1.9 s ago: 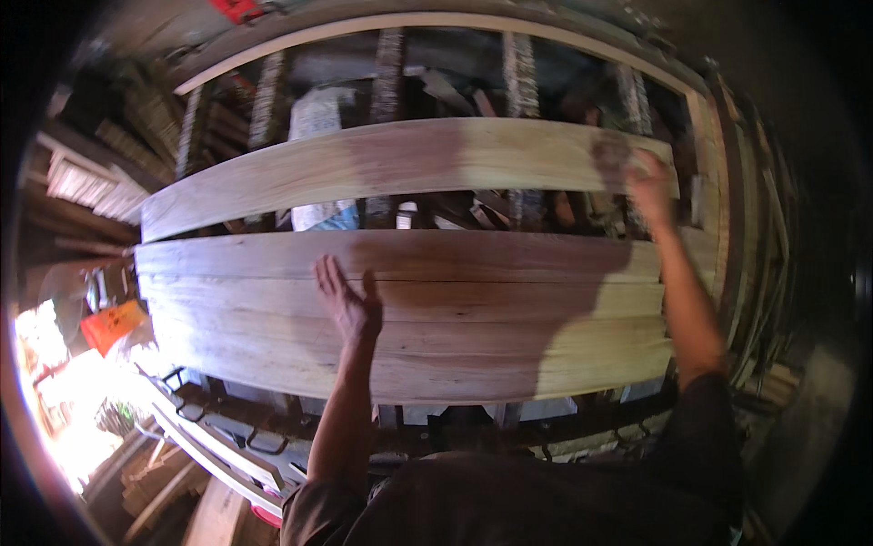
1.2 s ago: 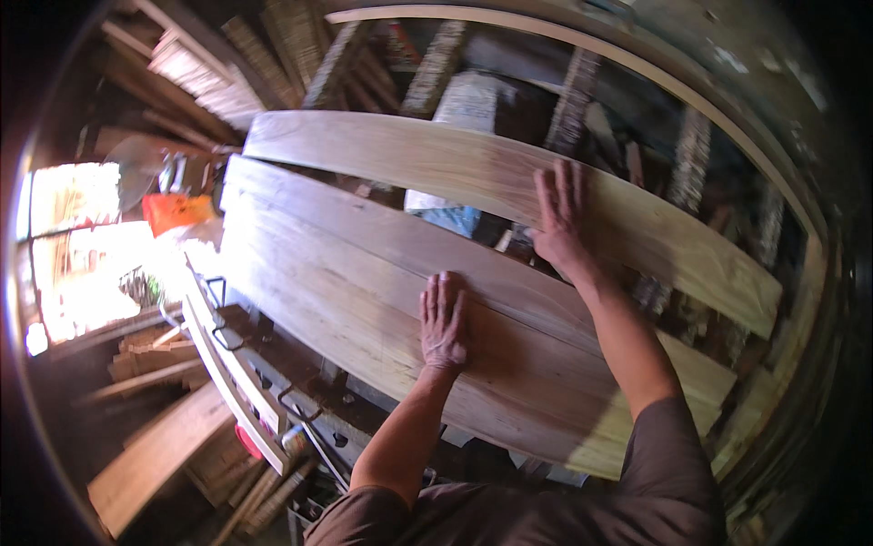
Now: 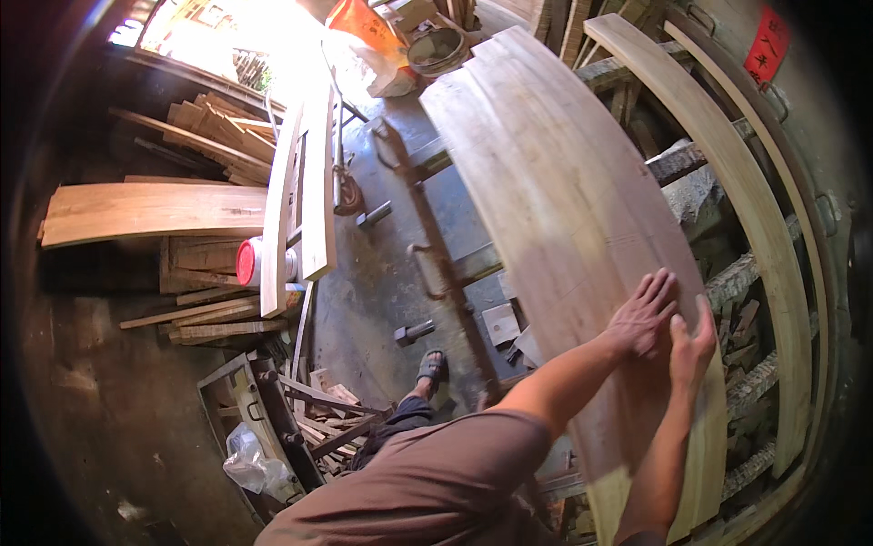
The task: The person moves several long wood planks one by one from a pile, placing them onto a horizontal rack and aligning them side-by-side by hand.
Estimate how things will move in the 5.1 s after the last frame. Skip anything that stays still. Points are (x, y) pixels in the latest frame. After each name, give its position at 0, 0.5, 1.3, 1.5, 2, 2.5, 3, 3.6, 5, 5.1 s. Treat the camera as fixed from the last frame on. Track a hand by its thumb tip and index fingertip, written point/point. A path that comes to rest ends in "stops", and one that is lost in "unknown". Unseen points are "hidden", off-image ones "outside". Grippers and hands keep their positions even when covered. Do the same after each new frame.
long wood plank: (318, 164) (318, 164) (325, 199) (330, 228) (339, 248) (337, 267) (316, 295) (336, 282) (736, 271) (737, 271)
left hand: (657, 345)/(674, 300) (361, 246)/(365, 233) (332, 303)/(339, 303) (352, 366)/(365, 364) (325, 311)/(338, 309) (336, 343)/(356, 336) (318, 288)/(335, 283) (306, 295)/(317, 295) (702, 242)/(694, 248) (696, 233)/(685, 235)
right hand: (680, 319)/(701, 297) (429, 434)/(445, 417) (356, 299)/(375, 300) (377, 326)/(386, 334) (378, 328)/(384, 338) (386, 380)/(400, 391) (390, 511)/(410, 522) outside/(431, 540) (749, 454)/(744, 451) (750, 448)/(746, 448)

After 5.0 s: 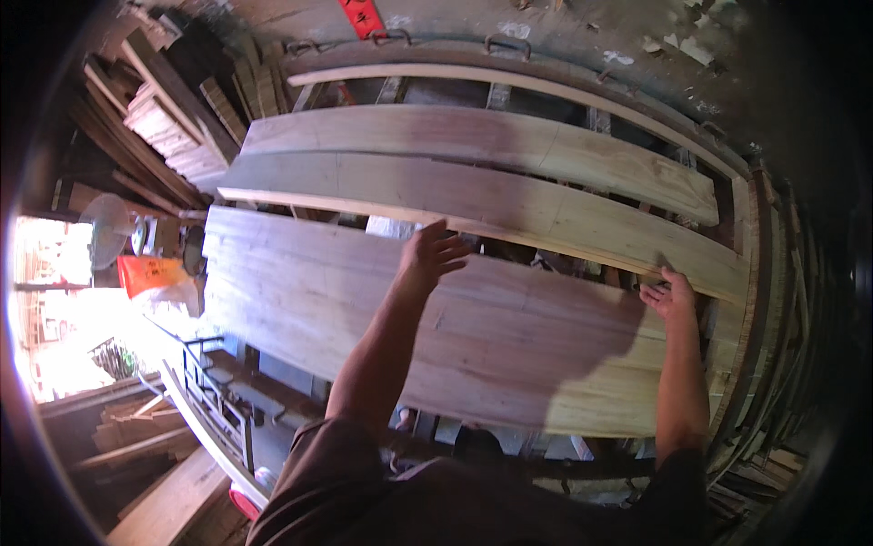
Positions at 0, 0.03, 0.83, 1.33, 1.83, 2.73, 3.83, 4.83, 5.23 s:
long wood plank: (498, 138) (498, 138) (440, 118) (488, 90) (475, 79) stops
long wood plank: (484, 198) (486, 196) (428, 154) (477, 133) (368, 158) stops
long wood plank: (202, 430) (202, 430) (202, 430) (202, 430) (202, 430) (202, 430) (243, 439) (272, 458) (261, 467)
left hand: (430, 222)/(438, 224) (422, 221)/(425, 223) (359, 156)/(340, 156) (369, 129)/(354, 123) (309, 356)/(290, 337) (291, 484)/(283, 481) (290, 484)/(306, 486) (293, 477)/(302, 468) (257, 469)/(266, 458)
right hand: (664, 267)/(659, 268) (658, 264)/(658, 264) (558, 213)/(563, 188) (558, 178)/(558, 146) (501, 285)/(506, 259) (403, 497)/(396, 478) (289, 474)/(297, 465) (440, 497)/(444, 493) (466, 527)/(476, 519)

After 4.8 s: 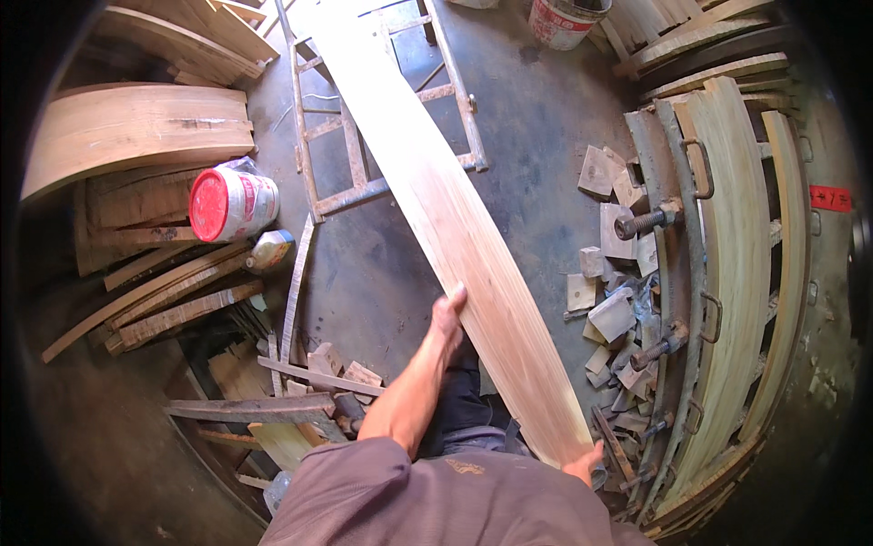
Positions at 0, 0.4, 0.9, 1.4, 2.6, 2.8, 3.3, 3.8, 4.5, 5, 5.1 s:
long wood plank: (450, 225) (451, 230) (565, 265) (693, 358) (778, 349) (771, 317) (761, 315) (732, 315) (747, 267) stops
long wood plank: (720, 273) (720, 273) (720, 273) (720, 273) (720, 273) (720, 273) (720, 273) (720, 273) (720, 273) (681, 319) (675, 317)
left hand: (462, 284)/(471, 279) (419, 216)/(440, 215) (532, 253)/(545, 243) (711, 341)/(708, 353) (774, 350)/(766, 351) (764, 317)/(755, 305) (759, 279)/(763, 254) (765, 239)/(765, 222) (770, 275)/(772, 257) (698, 307)/(686, 291) (701, 304)/(694, 300)
right hand: (603, 439)/(581, 432) (619, 480)/(600, 474) (659, 510)/(644, 505) (672, 514)/(661, 507) (738, 479)/(732, 476) (735, 444)/(735, 446) (751, 373)/(763, 367) (750, 364)/(765, 354) (754, 363)/(769, 352) (689, 415)/(686, 410) (679, 415)/(673, 409)

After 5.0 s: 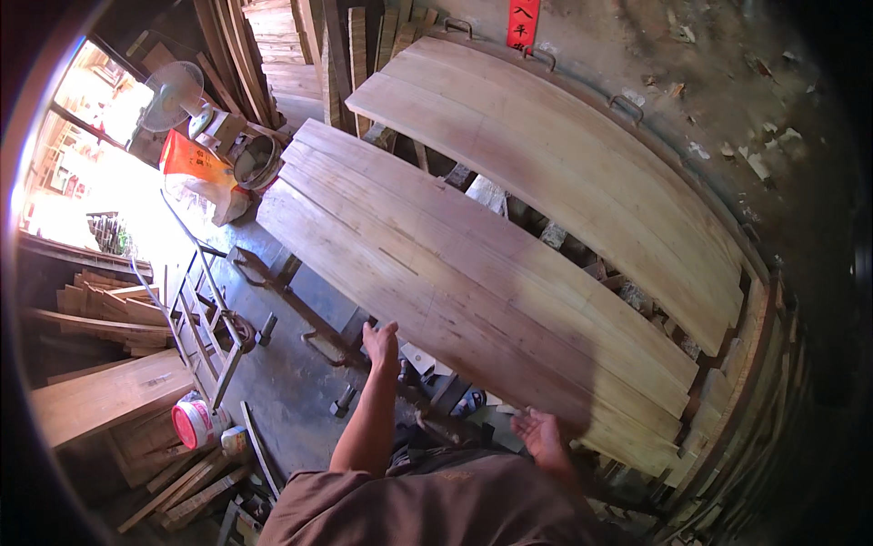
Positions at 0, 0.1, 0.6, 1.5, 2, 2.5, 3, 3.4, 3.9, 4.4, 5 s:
long wood plank: (498, 239) (498, 239) (487, 236) (550, 210) stops
long wood plank: (477, 268) (477, 268) (466, 264) (533, 236) stops
long wood plank: (457, 298) (457, 298) (446, 296) (519, 253) stops
long wood plank: (436, 330) (438, 331) (425, 337) (503, 279) (503, 279) (503, 279) (503, 279) (503, 279) (503, 279) (503, 279) (618, 412)
left hand: (392, 323)/(379, 318) (393, 318)/(389, 319) (378, 319)/(378, 321) (430, 320)/(424, 301) (323, 511)/(335, 510) (258, 455)/(270, 460) (275, 425)/(282, 425) (325, 457)/(327, 456) (348, 484)/(346, 484) (422, 485)/(415, 484) (536, 398)/(527, 388)
right hand: (533, 406)/(529, 401) (530, 410)/(521, 408) (545, 414)/(538, 405) (554, 413)/(549, 408) (490, 511)/(490, 512) (395, 522)/(395, 522) (343, 534)/(344, 531) outside/(386, 545) outside (610, 527)/(614, 521) (672, 429)/(683, 420)

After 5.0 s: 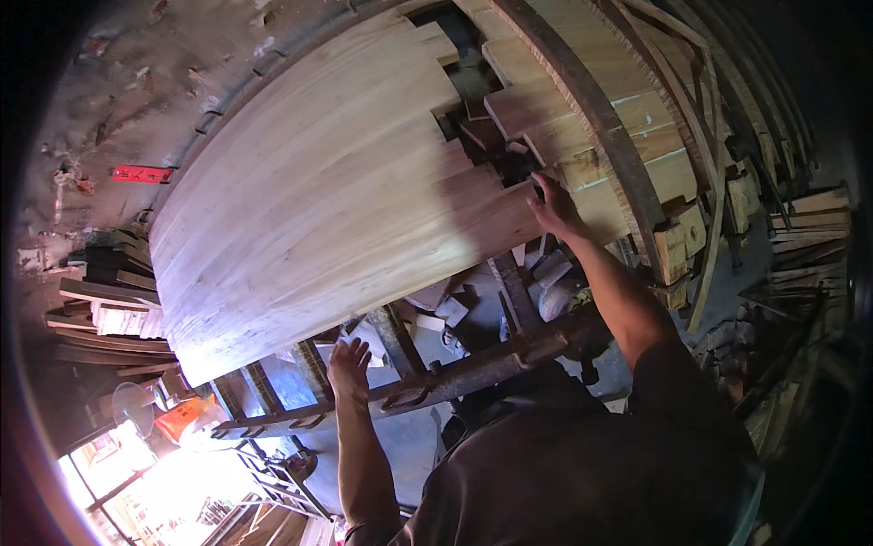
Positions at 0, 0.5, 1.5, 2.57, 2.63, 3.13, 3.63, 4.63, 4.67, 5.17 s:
long wood plank: (334, 236) (334, 236) (334, 236) (355, 281) (356, 281) (360, 273) (361, 268) (305, 233) stops
left hand: (337, 346)/(341, 340) (309, 313)/(310, 332) (284, 334)/(293, 330) (311, 247)/(290, 244) (324, 234)/(307, 229) (387, 212)/(366, 186) (405, 211)/(386, 176) (407, 200)/(389, 179) (407, 200)/(390, 179) (412, 196)/(386, 167)
right hand: (528, 198)/(534, 173) (533, 175)/(531, 181) (495, 187)/(495, 182) (449, 157)/(462, 161) (451, 156)/(464, 159) (451, 154)/(455, 153) (470, 147)/(473, 146) (444, 136)/(446, 122) (444, 135)/(446, 121) (439, 137)/(441, 112)

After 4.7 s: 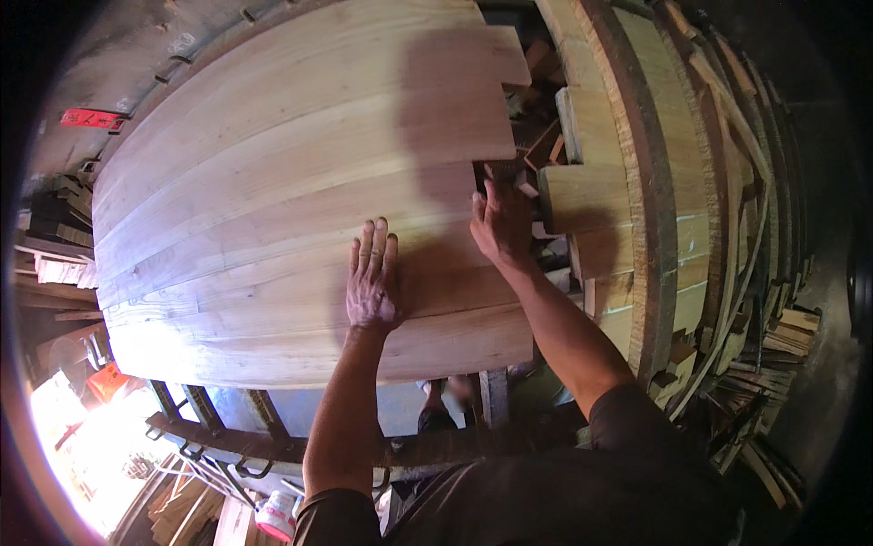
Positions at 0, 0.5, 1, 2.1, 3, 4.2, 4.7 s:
long wood plank: (297, 224) (297, 224) (297, 224) (297, 224) (140, 264) (154, 262) (137, 253)
left hand: (409, 272)/(393, 238) (416, 269)/(393, 223) (308, 405)/(291, 379) (105, 371)/(111, 358) (109, 265)/(119, 260) (112, 272)/(121, 259) (108, 225)/(117, 221)
right hand: (479, 197)/(487, 178) (472, 197)/(486, 165) (355, 358)/(360, 326) (162, 331)/(155, 314) (160, 344)/(152, 324) (155, 342)/(152, 324) (146, 319)/(147, 315)

